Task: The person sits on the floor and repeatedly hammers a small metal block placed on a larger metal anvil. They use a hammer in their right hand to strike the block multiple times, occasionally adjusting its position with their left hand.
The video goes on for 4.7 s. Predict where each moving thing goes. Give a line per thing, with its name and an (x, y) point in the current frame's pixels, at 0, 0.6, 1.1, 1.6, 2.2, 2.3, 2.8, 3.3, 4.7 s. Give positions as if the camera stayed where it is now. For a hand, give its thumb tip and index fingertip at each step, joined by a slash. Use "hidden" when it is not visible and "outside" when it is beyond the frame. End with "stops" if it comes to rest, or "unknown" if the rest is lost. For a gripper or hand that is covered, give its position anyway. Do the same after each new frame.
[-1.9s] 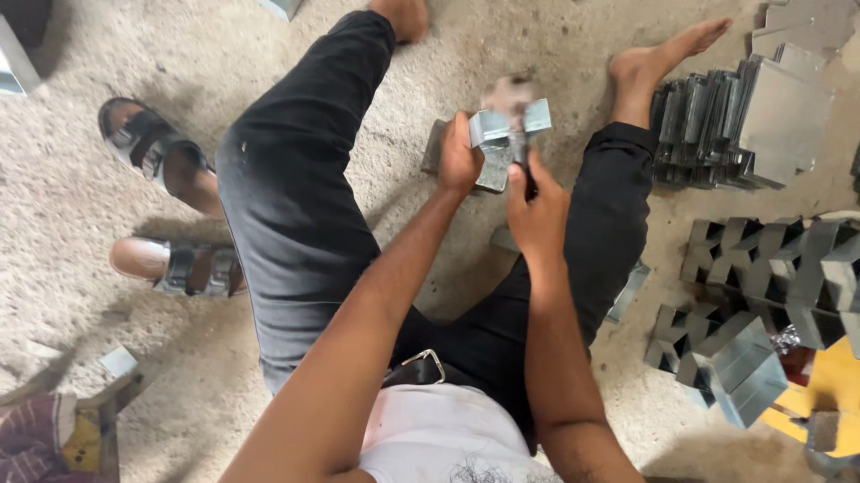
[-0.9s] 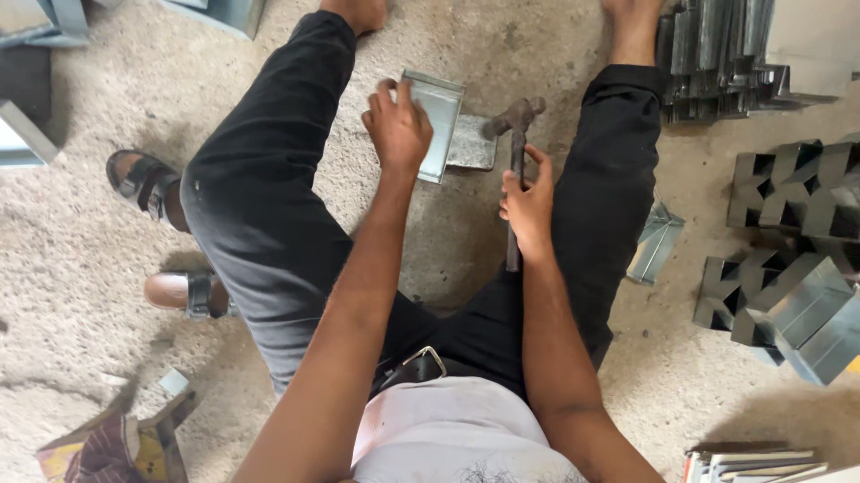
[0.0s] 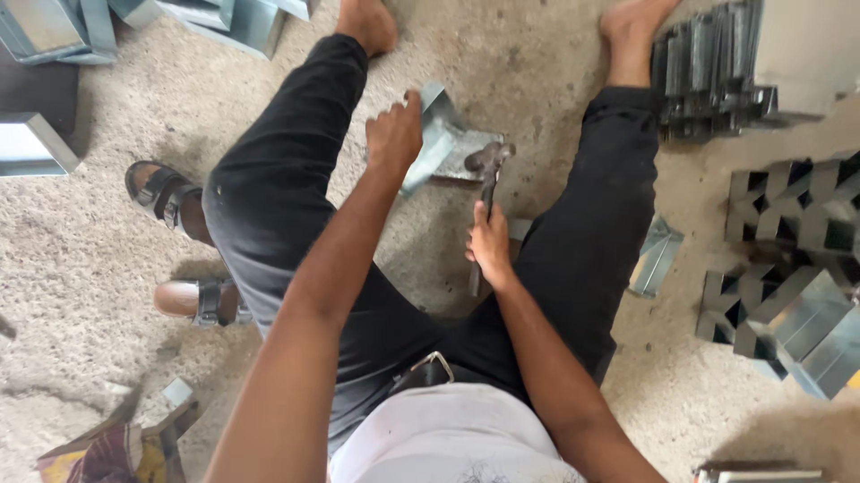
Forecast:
ball-peen hammer: (486, 195) (468, 173) (504, 160) (512, 170) (658, 247) (626, 249) (514, 210) (519, 220) (467, 163)
galvanized sheet-metal tray: (427, 137) (419, 129) (416, 149) (416, 151) (470, 117) (468, 121) (478, 122) (476, 128) (459, 125)
left hand: (409, 120)/(408, 95) (405, 123)/(403, 106) (405, 117)/(402, 104) (444, 181)/(450, 172) (431, 131)/(438, 128) (430, 135)/(435, 118) (438, 137)/(442, 118) (434, 140)/(442, 124) (420, 135)/(432, 129)
right hand: (479, 201)/(478, 210) (466, 180)/(467, 181) (507, 174)/(494, 172) (521, 174)/(503, 174) (583, 291)/(620, 237) (560, 274)/(590, 220) (502, 254)/(514, 214) (507, 262)/(521, 223) (470, 198)/(480, 169)

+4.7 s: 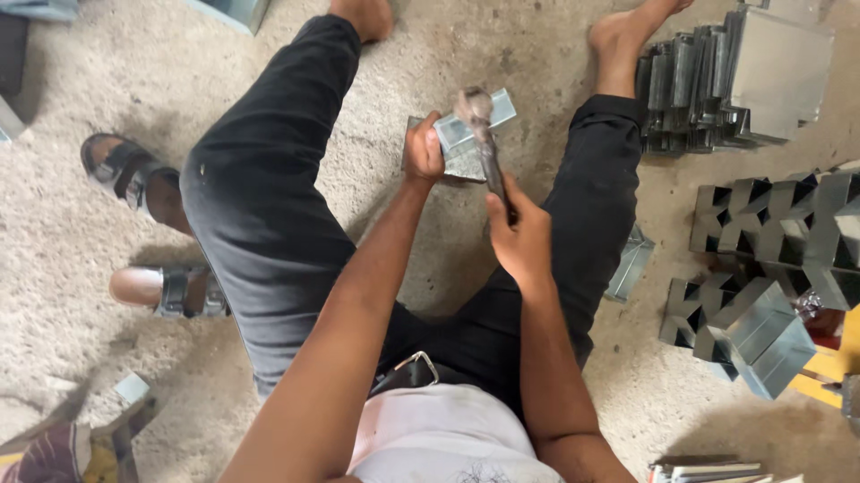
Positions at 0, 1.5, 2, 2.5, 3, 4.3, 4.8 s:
ball-peen hammer: (489, 158) (485, 177) (474, 156) (467, 158) (461, 165) (486, 179) (523, 180)
galvanized sheet-metal tray: (474, 121) (483, 101) (481, 96) (483, 100) (488, 101) (338, 23) hidden
left hand: (435, 127)/(445, 123) (503, 120)/(505, 84) (496, 71)/(491, 66) (499, 73)/(496, 64) (501, 76)/(497, 69) (276, 26)/(265, 10) (339, 95)/(320, 72)
right hand: (490, 194)/(501, 166) (469, 179)/(470, 194) (473, 172)/(466, 189) (468, 166)/(468, 182) (462, 172)/(466, 176) (483, 184)/(478, 194) (516, 186)/(527, 162)

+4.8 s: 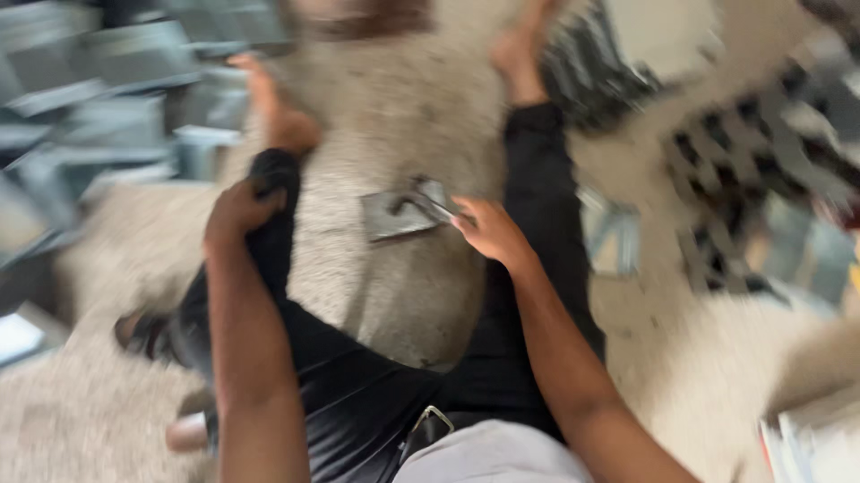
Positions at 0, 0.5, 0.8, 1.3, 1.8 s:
galvanized sheet-metal tray: (611, 235) (579, 230) (577, 220) (434, 139) (356, 200)
left hand: (281, 198)/(263, 186) (303, 193)/(299, 179) (323, 194)/(319, 181) (350, 154)/(373, 146) (333, 199)/(328, 171)
right hand: (451, 216)/(453, 193) (579, 237)/(609, 235) (596, 234)/(598, 236) (467, 155)/(472, 157) (426, 216)/(426, 195)

